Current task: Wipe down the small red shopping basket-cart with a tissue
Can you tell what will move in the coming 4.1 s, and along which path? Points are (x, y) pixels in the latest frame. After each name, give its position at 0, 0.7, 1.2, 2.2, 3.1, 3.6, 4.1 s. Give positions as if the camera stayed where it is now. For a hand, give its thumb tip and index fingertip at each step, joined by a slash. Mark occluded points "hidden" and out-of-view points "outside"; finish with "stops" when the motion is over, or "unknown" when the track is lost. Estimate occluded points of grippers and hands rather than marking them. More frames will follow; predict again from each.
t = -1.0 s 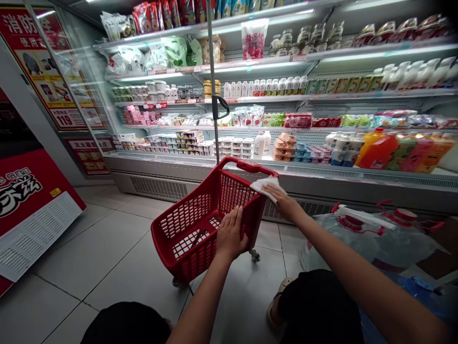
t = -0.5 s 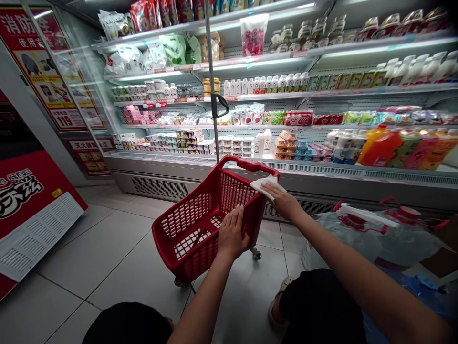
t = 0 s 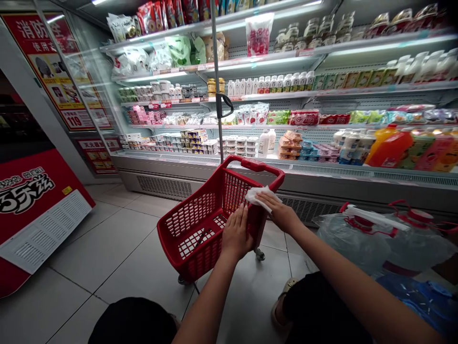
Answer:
small red shopping cart: (216, 219) (216, 219) (217, 220) (219, 211) (222, 209) (223, 210) (227, 207)
white tissue: (258, 197) (250, 204) (264, 193) (255, 197) (230, 219) (246, 203) (234, 222)
left hand: (248, 235)/(247, 207) (249, 236)/(245, 209) (248, 237)/(246, 208) (214, 243)/(223, 222) (217, 245)/(215, 218) (205, 245)/(214, 228) (224, 249)/(221, 226)
right hand: (268, 209)/(255, 197) (252, 219)/(244, 206) (261, 209)/(254, 195) (253, 213)/(245, 200) (236, 236)/(222, 222) (243, 217)/(237, 204) (239, 239)/(227, 225)

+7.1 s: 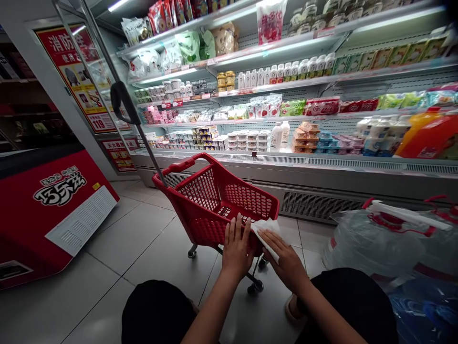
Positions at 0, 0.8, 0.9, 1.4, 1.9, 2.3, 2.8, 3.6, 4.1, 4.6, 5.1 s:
white tissue: (266, 231) (267, 222) (254, 220) (273, 212) (267, 211) (234, 215) (221, 215) (233, 211) (261, 208) (264, 209) (260, 210)
left hand: (250, 247)/(250, 220) (242, 238)/(244, 214) (245, 238)/(244, 213) (231, 232)/(235, 211) (216, 224)/(221, 207) (222, 225)/(225, 204) (218, 229)/(219, 206) (220, 228)/(223, 207) (223, 228)/(223, 206) (222, 230)/(225, 207) (233, 230)/(239, 207)
right hand: (266, 250)/(259, 232) (263, 241)/(258, 222) (252, 243)/(245, 224) (268, 224)/(266, 209) (262, 221)/(258, 207) (225, 228)/(220, 210) (215, 227)/(208, 208) (228, 226)/(222, 210) (255, 214)/(250, 203) (259, 214)/(251, 205) (259, 225)/(254, 209)

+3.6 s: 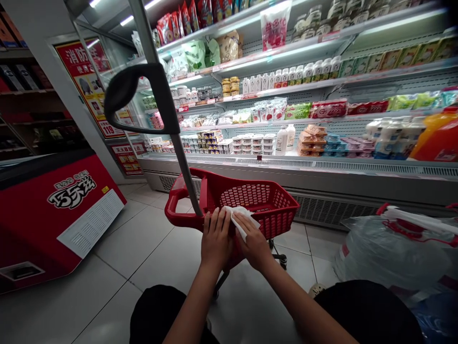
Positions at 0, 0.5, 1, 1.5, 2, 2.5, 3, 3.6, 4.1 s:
white tissue: (241, 216) (270, 213) (272, 214) (268, 215) (301, 215) (264, 227) (265, 243) (271, 234) (280, 221)
left hand: (228, 233)/(231, 212) (231, 233)/(230, 211) (229, 235)/(232, 212) (240, 236)/(246, 212) (234, 233)/(239, 210) (238, 239)/(244, 214) (253, 240)/(243, 219) (267, 248)/(246, 223) (256, 246)/(238, 223)
right hand: (236, 232)/(230, 215) (263, 220)/(258, 208) (267, 220)/(259, 210) (267, 231)/(262, 214) (291, 220)/(285, 213) (257, 236)/(250, 220) (265, 271)/(257, 249) (271, 253)/(265, 235) (283, 236)/(275, 221)

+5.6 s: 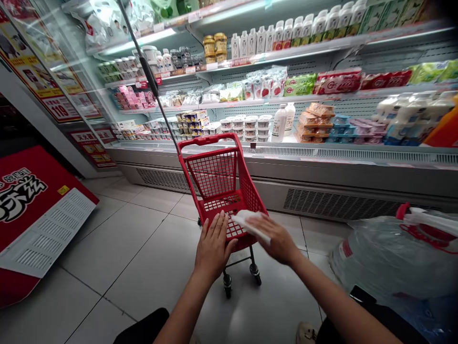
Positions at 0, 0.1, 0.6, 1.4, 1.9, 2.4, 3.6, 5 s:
small red shopping cart: (223, 195) (222, 194) (221, 197) (217, 197) (226, 198) (236, 199) (239, 200) (241, 199)
white tissue: (248, 221) (255, 218) (251, 218) (243, 224) (241, 210) (247, 208) (263, 197) (293, 176)
left hand: (235, 239)/(231, 215) (235, 239)/(232, 215) (222, 237)/(221, 215) (225, 249)/(226, 227) (205, 242)/(204, 221) (221, 245)/(209, 220) (232, 232)/(226, 208) (239, 226)/(236, 203)
right hand: (256, 236)/(243, 223) (263, 225)/(253, 215) (268, 223)/(255, 209) (248, 249)/(231, 244) (258, 233)/(234, 220) (261, 230)/(240, 216) (270, 219)/(253, 199) (293, 203)/(281, 180)

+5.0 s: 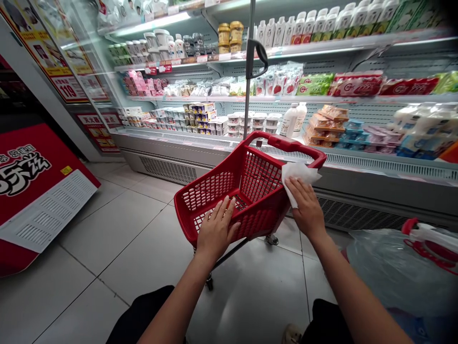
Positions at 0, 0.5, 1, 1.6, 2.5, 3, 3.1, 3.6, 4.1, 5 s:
small red shopping cart: (242, 196) (242, 195) (244, 194) (247, 189) (247, 188) (244, 188) (242, 188) (238, 185) (240, 186) (242, 190)
white tissue: (298, 177) (284, 182) (271, 188) (246, 205) (269, 192) (261, 196) (262, 197) (251, 210) (248, 213) (252, 226)
left hand: (238, 222)/(236, 200) (242, 226)/(239, 201) (244, 228)/(246, 204) (243, 226)/(235, 199) (237, 225)/(236, 200) (236, 237)/(238, 207) (231, 233)/(234, 207) (240, 231)/(238, 204) (231, 228)/(231, 204) (230, 230)/(235, 211)
right hand: (295, 205)/(285, 180) (282, 204)/(273, 183) (273, 212)/(259, 192) (254, 226)/(237, 208) (273, 215)/(263, 196) (270, 221)/(257, 202) (269, 221)/(258, 202) (257, 233)/(241, 217) (255, 244)/(236, 221) (260, 247)/(240, 227)

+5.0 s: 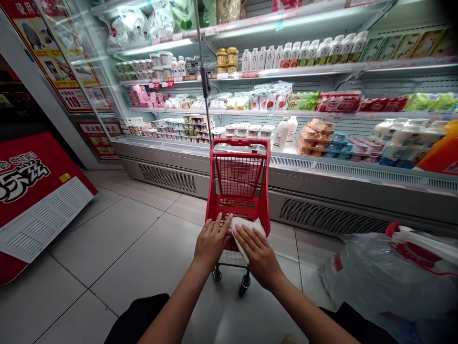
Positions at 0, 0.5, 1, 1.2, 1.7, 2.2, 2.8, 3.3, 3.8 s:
small red shopping cart: (238, 196) (237, 199) (232, 199) (231, 199) (229, 200) (226, 202) (222, 197) (217, 199) (212, 202)
white tissue: (248, 229) (259, 240) (280, 208) (263, 214) (258, 228) (243, 232) (272, 218) (271, 222) (266, 239)
left hand: (227, 234)/(232, 216) (230, 237)/(233, 216) (228, 238)/(231, 225) (229, 238)/(231, 225) (228, 243)/(233, 224) (230, 239)/(235, 219) (240, 239)/(243, 216) (231, 235)/(233, 211) (234, 230)/(235, 207)
right hand: (255, 250)/(236, 231) (265, 240)/(251, 227) (293, 224)/(288, 203) (276, 241)/(261, 220) (272, 251)/(253, 234) (251, 264)/(231, 237) (269, 240)/(260, 216) (271, 240)/(263, 221) (267, 245)/(263, 223)

